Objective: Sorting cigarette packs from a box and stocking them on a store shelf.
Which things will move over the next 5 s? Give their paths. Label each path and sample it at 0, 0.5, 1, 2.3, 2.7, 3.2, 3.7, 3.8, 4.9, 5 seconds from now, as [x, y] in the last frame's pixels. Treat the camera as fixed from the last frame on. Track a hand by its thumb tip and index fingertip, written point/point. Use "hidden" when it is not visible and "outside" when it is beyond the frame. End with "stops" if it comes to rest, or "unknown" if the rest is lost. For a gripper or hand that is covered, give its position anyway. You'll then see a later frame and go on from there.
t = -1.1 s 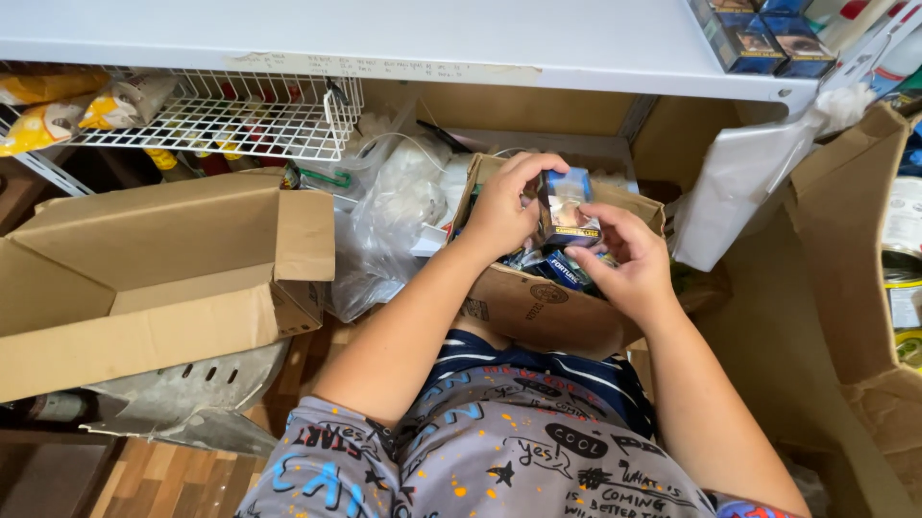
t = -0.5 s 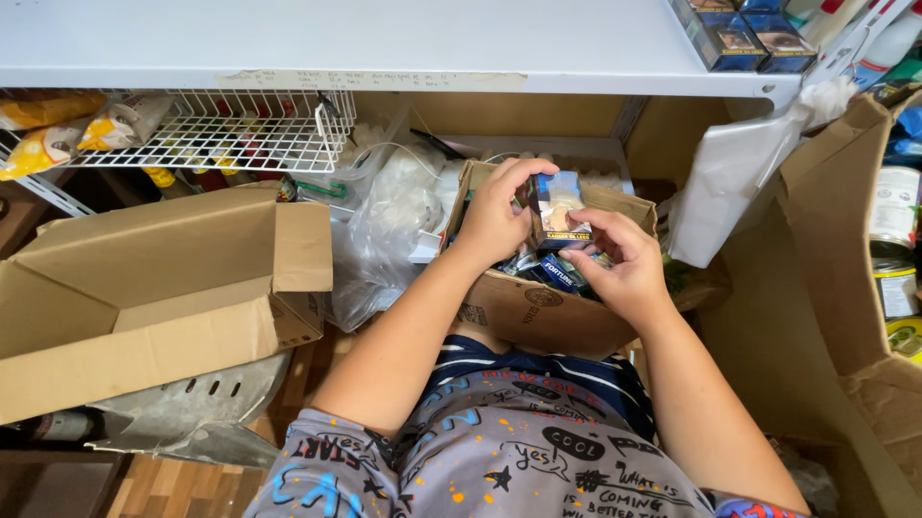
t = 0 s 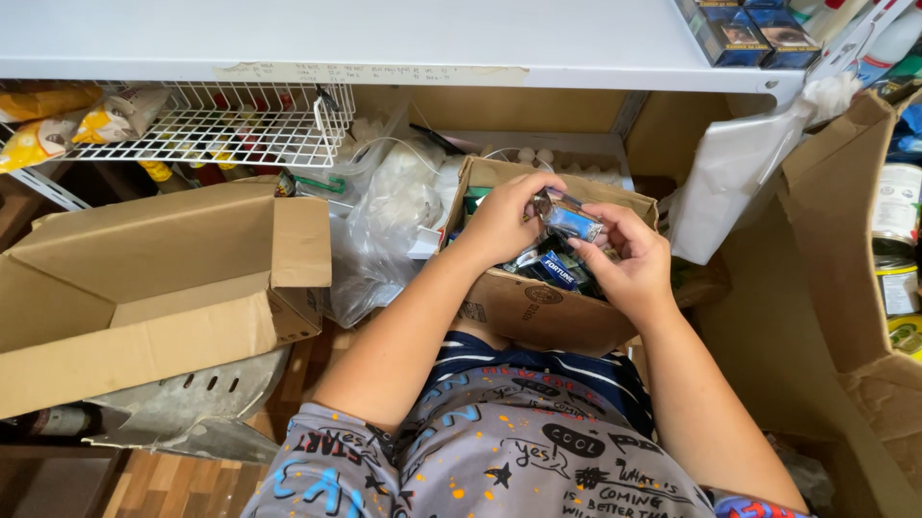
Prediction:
blue cigarette pack: [569, 217] [569, 220] [576, 219] outside [694, 6] [694, 12] [699, 12] stops
left hand: [539, 222]/[561, 189] [541, 223]/[560, 190] [558, 233]/[563, 185] [701, 18]/outside [688, 32]/outside stops
right hand: [575, 246]/[585, 212] [578, 244]/[588, 212] [587, 247]/[596, 215] [745, 120]/[753, 100] [734, 123]/[743, 100] [727, 130]/[732, 119] stops

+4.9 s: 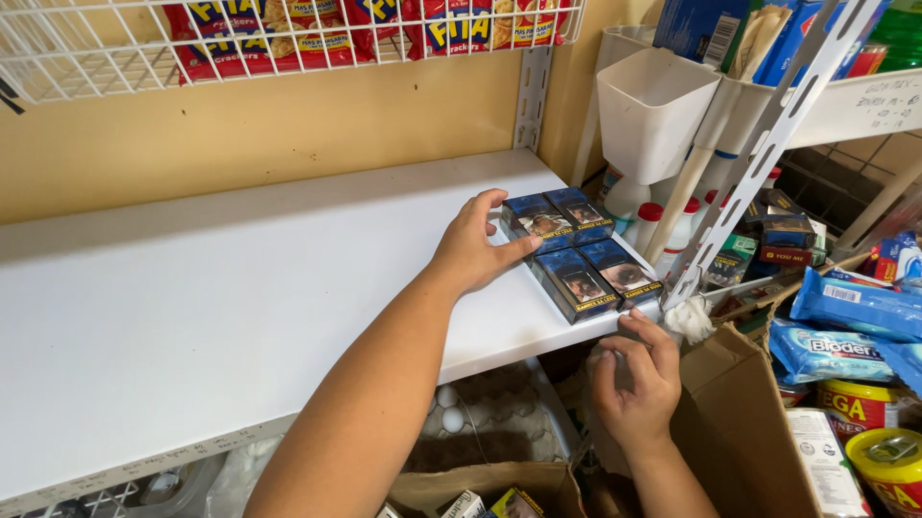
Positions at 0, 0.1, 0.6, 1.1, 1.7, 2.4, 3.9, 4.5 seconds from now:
left hand: [538, 246]/[503, 194] [539, 249]/[503, 193] [539, 255]/[503, 194] [540, 257]/[501, 194] [538, 264]/[506, 201] [537, 267]/[502, 202] [490, 244]/[514, 231] [491, 243]/[500, 195]
right hand: [608, 350]/[607, 343] [610, 351]/[609, 344] [610, 351]/[609, 344] [614, 352]/[614, 344] [614, 353]/[612, 345] [613, 353]/[611, 345] [557, 169]/[583, 170] [558, 158]/[572, 177]

